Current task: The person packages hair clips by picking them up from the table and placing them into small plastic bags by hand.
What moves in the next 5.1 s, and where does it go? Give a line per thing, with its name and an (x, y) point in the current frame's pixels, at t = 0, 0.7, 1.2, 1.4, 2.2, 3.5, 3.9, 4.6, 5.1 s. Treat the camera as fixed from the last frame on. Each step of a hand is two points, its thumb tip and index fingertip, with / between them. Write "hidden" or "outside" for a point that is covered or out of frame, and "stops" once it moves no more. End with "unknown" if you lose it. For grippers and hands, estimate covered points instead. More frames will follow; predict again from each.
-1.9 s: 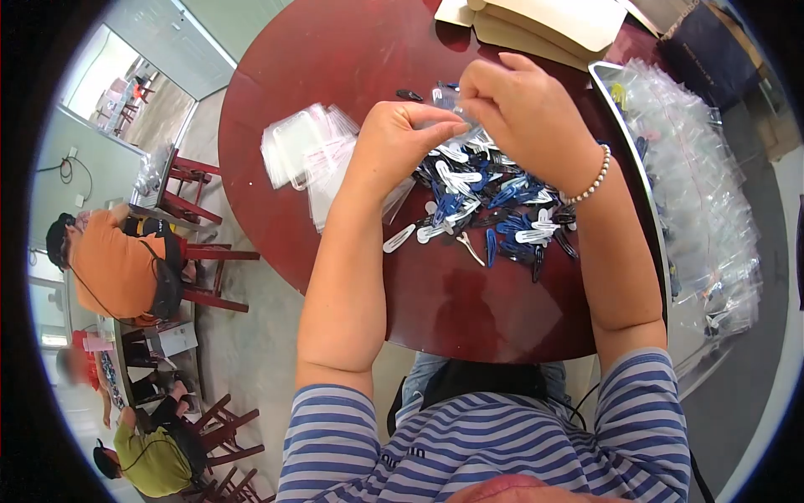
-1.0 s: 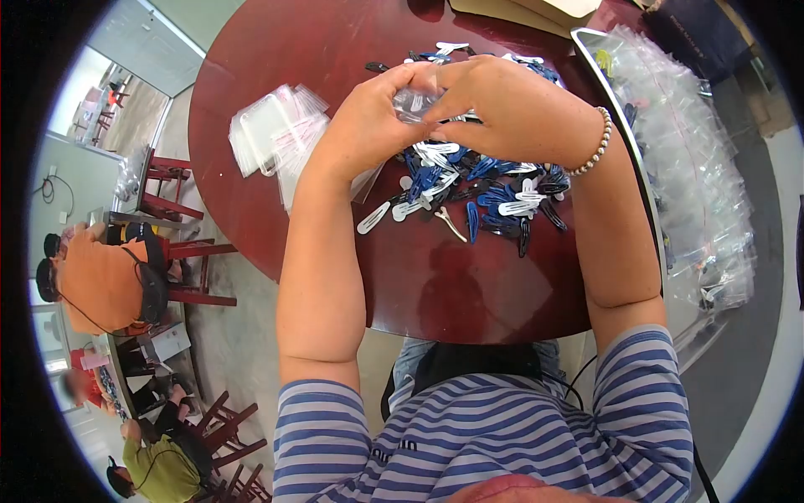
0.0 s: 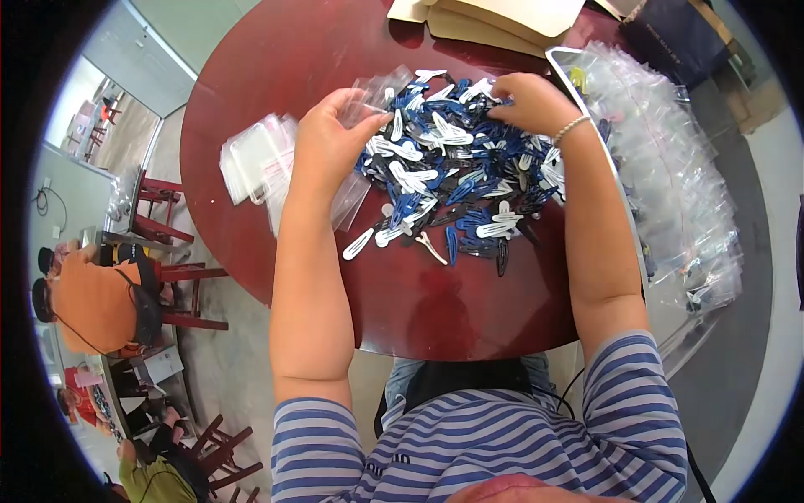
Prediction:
small clear plastic bag: (374, 97) (376, 95) (380, 99) (385, 100) (388, 106) (418, 128) (418, 123) (333, 73) (349, 76)
pile of blue, white and black hair clips: (455, 157) (453, 158) (458, 159) (459, 161) (466, 158) (473, 167) (473, 167) (455, 156) (449, 160)
left hand: (386, 117)/(366, 98) (384, 117)/(366, 101) (391, 122)/(375, 104) (393, 123)/(378, 106) (400, 127)/(383, 107) (420, 151)/(412, 113) (418, 147)/(408, 111) (353, 87)/(338, 77) (365, 90)/(348, 82)
right hand: (494, 111)/(498, 96) (483, 176)/(471, 170) (505, 127)/(508, 119) (517, 134)/(540, 131) (437, 164)/(434, 155) (453, 114)/(447, 119) (465, 103)/(451, 107) (409, 161)/(400, 115) (482, 144)/(474, 137)

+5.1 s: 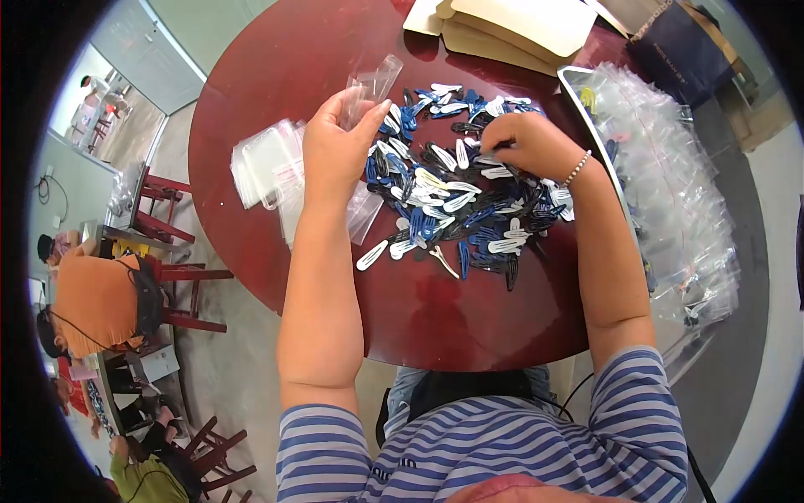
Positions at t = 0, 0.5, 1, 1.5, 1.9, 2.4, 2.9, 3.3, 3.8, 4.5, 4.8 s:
small clear plastic bag: (371, 88) (382, 95) (381, 95) (379, 95) (386, 98) (383, 100) (413, 119) (389, 89) (412, 112) (380, 84) (350, 76)
right hand: (496, 162)/(488, 155) (509, 135)/(510, 130) (458, 162)/(460, 142) (440, 99)/(435, 96) (431, 111)/(432, 99) (427, 118)/(426, 109) (445, 102)/(436, 89) (500, 98)/(499, 89) (488, 108)/(490, 102) (483, 103)/(483, 97) (460, 141)/(459, 133)

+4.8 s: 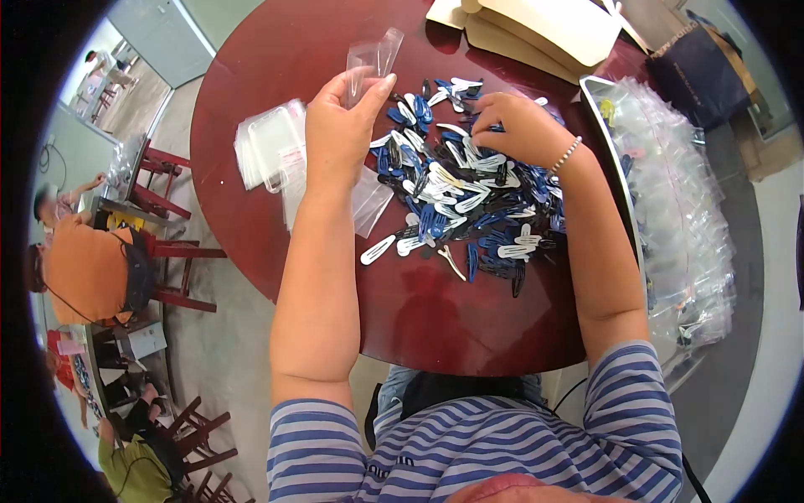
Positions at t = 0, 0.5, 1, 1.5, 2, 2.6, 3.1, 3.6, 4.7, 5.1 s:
small clear plastic bag: (373, 60) (373, 63) (379, 65) (390, 70) (382, 69) (388, 70) (404, 77) (404, 77) (416, 87) (417, 87)
pile of blue, white and black hair clips: (465, 176) (468, 172) (473, 173) (479, 170) (481, 164) (478, 169) (480, 166) (471, 171) (478, 161) (475, 159)
left hand: (392, 79)/(380, 76) (388, 81)/(377, 78) (395, 84)/(383, 85) (402, 88)/(393, 89) (398, 88)/(386, 84) (407, 91)/(390, 82) (417, 100)/(403, 91) (418, 99)/(403, 94) (424, 108)/(408, 98) (427, 111)/(415, 101)
right hand: (479, 140)/(477, 131) (457, 157)/(453, 128) (510, 167)/(509, 145) (444, 199)/(430, 175) (509, 176)/(508, 133) (510, 95)/(500, 85) (463, 195)/(449, 162) (503, 120)/(505, 110) (486, 149)/(482, 127) (518, 143)/(523, 127)

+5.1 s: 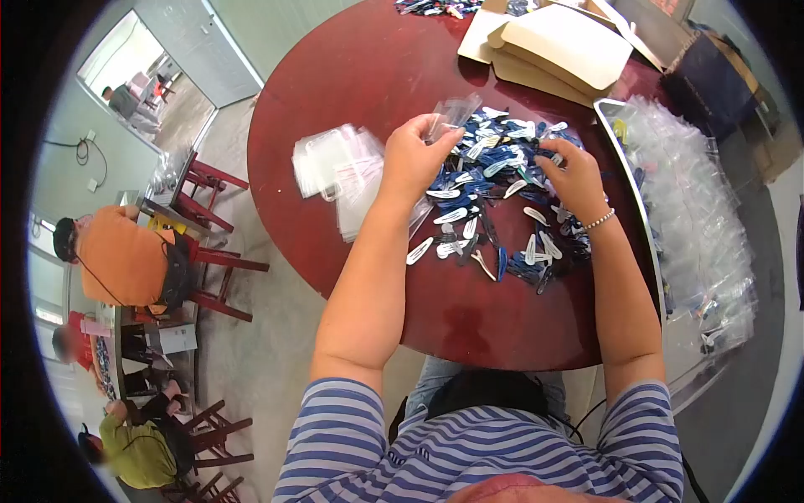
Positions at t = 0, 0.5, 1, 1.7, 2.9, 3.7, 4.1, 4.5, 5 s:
small clear plastic bag: (452, 114) (452, 116) (452, 112) (461, 116) (447, 112) (451, 116) (451, 113) (451, 110) (434, 103)
pile of blue, white and black hair clips: (505, 179) (516, 186) (511, 185) (520, 190) (510, 183) (509, 178) (510, 178) (515, 182) (518, 174)
left hand: (461, 134)/(451, 127) (463, 134)/(454, 128) (462, 132)/(452, 125) (471, 136)/(459, 128) (456, 130)/(447, 123) (459, 133)/(450, 128) (461, 131)/(453, 127) (460, 129)/(451, 125) (446, 121)/(435, 116)
right hand: (538, 161)/(542, 147) (592, 159)/(596, 153) (562, 177)/(561, 167) (588, 271)/(597, 243) (501, 223)/(492, 204) (552, 170)/(551, 162) (572, 174)/(578, 168) (561, 156)/(556, 147) (448, 197)/(434, 175)

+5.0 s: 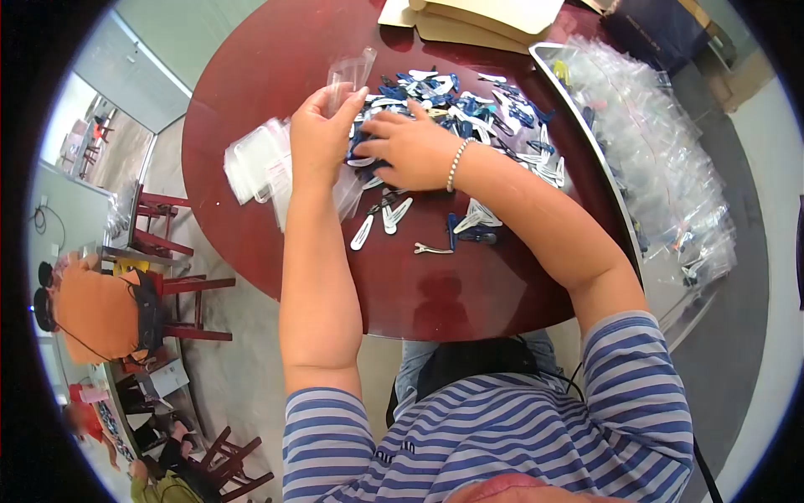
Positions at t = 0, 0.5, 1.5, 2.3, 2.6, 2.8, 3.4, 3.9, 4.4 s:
small clear plastic bag: (349, 75) (353, 76) (359, 82) (365, 82) (368, 84) (366, 82) (366, 82) (362, 78) (360, 77)
left hand: (363, 92)/(354, 90) (362, 91)/(354, 91) (370, 96)/(362, 96) (378, 98)/(372, 93) (381, 99)/(372, 94) (381, 98)/(373, 93) (381, 98)/(374, 94) (378, 97)/(367, 93) (374, 95)/(365, 93)
right hand: (383, 171)/(364, 151) (478, 121)/(468, 110) (479, 123)/(476, 108) (496, 103)/(494, 99) (484, 104)/(475, 96) (492, 107)/(472, 92) (498, 99)/(497, 89) (422, 211)/(400, 189) (456, 134)/(451, 123)

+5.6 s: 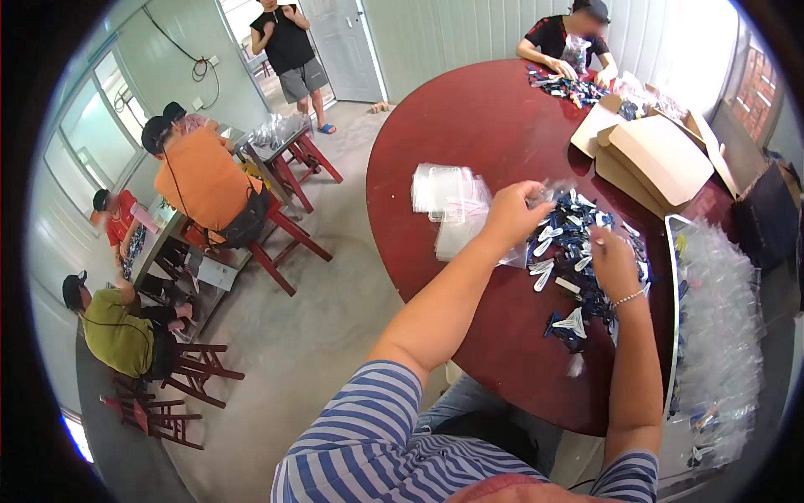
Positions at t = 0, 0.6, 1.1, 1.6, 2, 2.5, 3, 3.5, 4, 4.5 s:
small clear plastic bag: (550, 195) (553, 190) (540, 176) (552, 194) (555, 196) (556, 197) (558, 197) (561, 199) (560, 207) (578, 234)
pile of blue, white and black hair clips: (587, 248) (605, 265) stops
left hand: (551, 206)/(541, 192) (551, 205)/(545, 192) (546, 192)/(540, 186) (556, 209)/(550, 192) (558, 211)/(550, 193) (558, 212)/(550, 195) (559, 213)/(551, 196) (562, 214)/(556, 200) (562, 223)/(557, 204) (575, 252)/(578, 221)
right hand: (596, 245)/(592, 234) (634, 241)/(628, 237) (634, 242)/(630, 238) (625, 254)/(635, 260) (609, 254)/(617, 258) (628, 247)/(630, 239) (619, 258)/(620, 260) (606, 242)/(607, 240) (611, 238)/(614, 231) (607, 239)/(607, 230)

